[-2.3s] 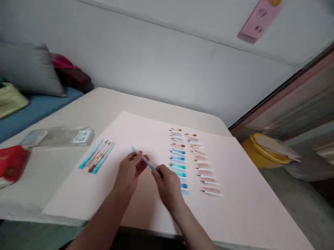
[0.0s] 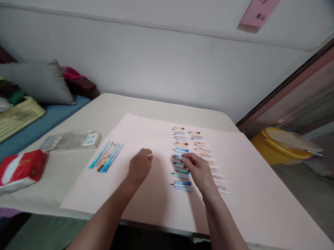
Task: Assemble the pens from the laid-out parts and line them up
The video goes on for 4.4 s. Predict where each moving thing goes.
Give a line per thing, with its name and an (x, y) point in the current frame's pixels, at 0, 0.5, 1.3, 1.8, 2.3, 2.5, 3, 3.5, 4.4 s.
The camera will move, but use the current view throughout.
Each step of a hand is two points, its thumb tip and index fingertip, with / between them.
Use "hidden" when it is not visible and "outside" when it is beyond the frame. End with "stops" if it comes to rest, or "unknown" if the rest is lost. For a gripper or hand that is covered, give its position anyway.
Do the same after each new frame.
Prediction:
pale blue pen front barrel: (183, 189) (183, 189) (183, 189) (184, 196) (170, 193) (167, 188) (162, 186) (156, 178) (157, 177)
thin pen refill: (180, 185) (180, 185) (180, 185) (180, 185) (180, 185) (180, 185) (180, 192) (174, 187) (172, 185)
left hand: (151, 155)/(152, 154) (163, 171)/(164, 169) (176, 199)/(172, 195) (179, 203)/(175, 197) (168, 186)/(169, 186) (164, 182)/(165, 182) (160, 180)/(159, 180) (154, 173)/(154, 171) (158, 173)/(157, 173)
right hand: (183, 157)/(181, 157) (197, 174)/(193, 177) (191, 191)/(187, 187) (189, 193)/(187, 192) (192, 186)/(188, 185) (202, 187)/(196, 184) (192, 192)/(189, 191) (186, 193)/(183, 193) (184, 192)/(182, 193)

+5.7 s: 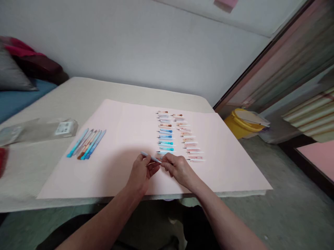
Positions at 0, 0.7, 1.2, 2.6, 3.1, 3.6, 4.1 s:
pale blue pen front barrel: (149, 157) (148, 156) (140, 152) (137, 151) (143, 152) (143, 151) (142, 149)
blue pen rear barrel: hidden hidden (166, 158) (161, 158) (159, 159) (160, 159) (158, 157)
thin pen refill: (159, 162) (159, 161) (152, 155) (149, 155) hidden hidden hidden
left hand: (152, 155)/(151, 157) (149, 155)/(149, 156) (142, 151)/(142, 151) (141, 150)/(139, 150) (148, 151)/(146, 152) stops
right hand: (163, 163)/(166, 167) (166, 155)/(169, 159) (173, 159)/(169, 157) (168, 161)/(164, 159) (167, 162)/(164, 164) (166, 162)/(164, 165) (163, 162)/(160, 158)

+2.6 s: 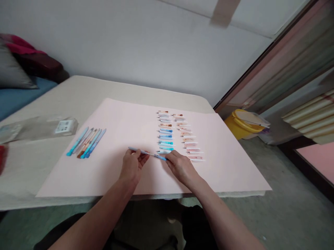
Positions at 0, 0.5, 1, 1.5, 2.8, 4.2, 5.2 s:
blue pen rear barrel: (161, 158) (159, 159) (160, 159) (158, 156) (154, 159) stops
left hand: (141, 149)/(139, 149) (148, 150)/(146, 152) (148, 150)/(146, 152) (147, 148)/(146, 150) (148, 147)/(147, 149) (146, 147)/(142, 148) (146, 148)/(142, 147)
right hand: (168, 160)/(164, 159) (167, 162)/(164, 163) (166, 162)/(164, 164) (163, 161)/(160, 157) (159, 161)/(159, 169) stops

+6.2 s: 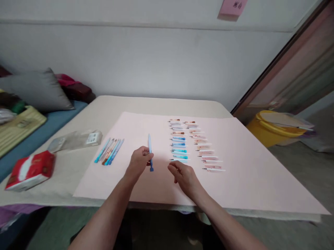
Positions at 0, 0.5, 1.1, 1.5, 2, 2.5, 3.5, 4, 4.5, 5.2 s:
pale blue pen front barrel: (150, 143) (124, 143) (123, 143) stops
blue pen rear barrel: (151, 163) hidden hidden hidden (116, 158) stops
pale turquoise pen front barrel: (181, 161) (181, 161) (181, 161) (181, 161) (181, 161) (176, 169) (159, 157) (158, 155) (156, 154) (157, 152)
thin pen refill: (179, 159) (179, 159) (179, 159) (179, 159) (179, 159) (179, 159) (177, 160) (177, 161) (177, 165) (172, 162)
left hand: (154, 154)/(152, 154) (118, 151)/(120, 151) (120, 150)/(119, 152) (136, 143)/(134, 146) (168, 161)/(167, 161) (171, 172)/(169, 169) (159, 157)/(159, 156) (159, 155)/(159, 154) (157, 154)/(156, 153) (157, 150)/(156, 150)
right hand: (170, 165)/(169, 170) (170, 167)/(168, 169) (174, 165)/(172, 169) (197, 150)/(193, 154) (190, 165)/(185, 164) (185, 168)/(182, 166) (186, 167)/(178, 162) (185, 165)/(179, 163) (186, 168)/(183, 167) (178, 166)/(179, 167)

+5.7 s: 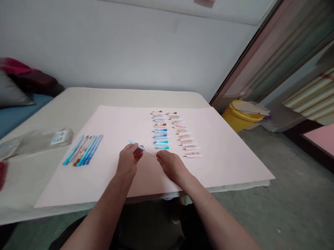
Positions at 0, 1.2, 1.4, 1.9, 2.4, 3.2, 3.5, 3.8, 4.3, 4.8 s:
pale turquoise pen front barrel: (137, 145) (146, 153) (143, 152) (136, 149) (133, 148) (134, 147) (137, 147) (137, 145) (135, 145) (139, 146)
turquoise pen rear barrel: (162, 148) (162, 148) (162, 148) (161, 148) (159, 151) (151, 154) (152, 155) (152, 154) (149, 155) (153, 155)
thin pen refill: (150, 153) (154, 158) (154, 156) (147, 152) (144, 150) hidden hidden hidden hidden hidden
left hand: (139, 143)/(139, 145) (148, 152)/(148, 153) (144, 150)/(145, 151) (137, 147)/(137, 147) (134, 147)/(134, 147) (137, 145)/(136, 147) (142, 146)/(140, 148) (142, 145)/(142, 146) stops
right hand: (159, 158)/(157, 158) (155, 159)/(157, 159) (163, 149)/(163, 153) (170, 152)/(164, 148) (166, 153)/(162, 152) (158, 157)/(156, 158) (158, 158)/(157, 160) (158, 157)/(157, 161) (156, 158)/(154, 161) (155, 159)/(154, 156)

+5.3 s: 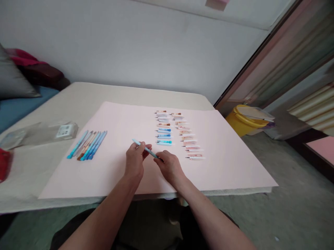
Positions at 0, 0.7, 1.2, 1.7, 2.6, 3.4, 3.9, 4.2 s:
right hand: (156, 159)/(155, 160) (155, 160)/(156, 165) (153, 160)/(153, 165) (153, 160)/(155, 166) (153, 160)/(155, 166) (153, 159)/(151, 164) stops

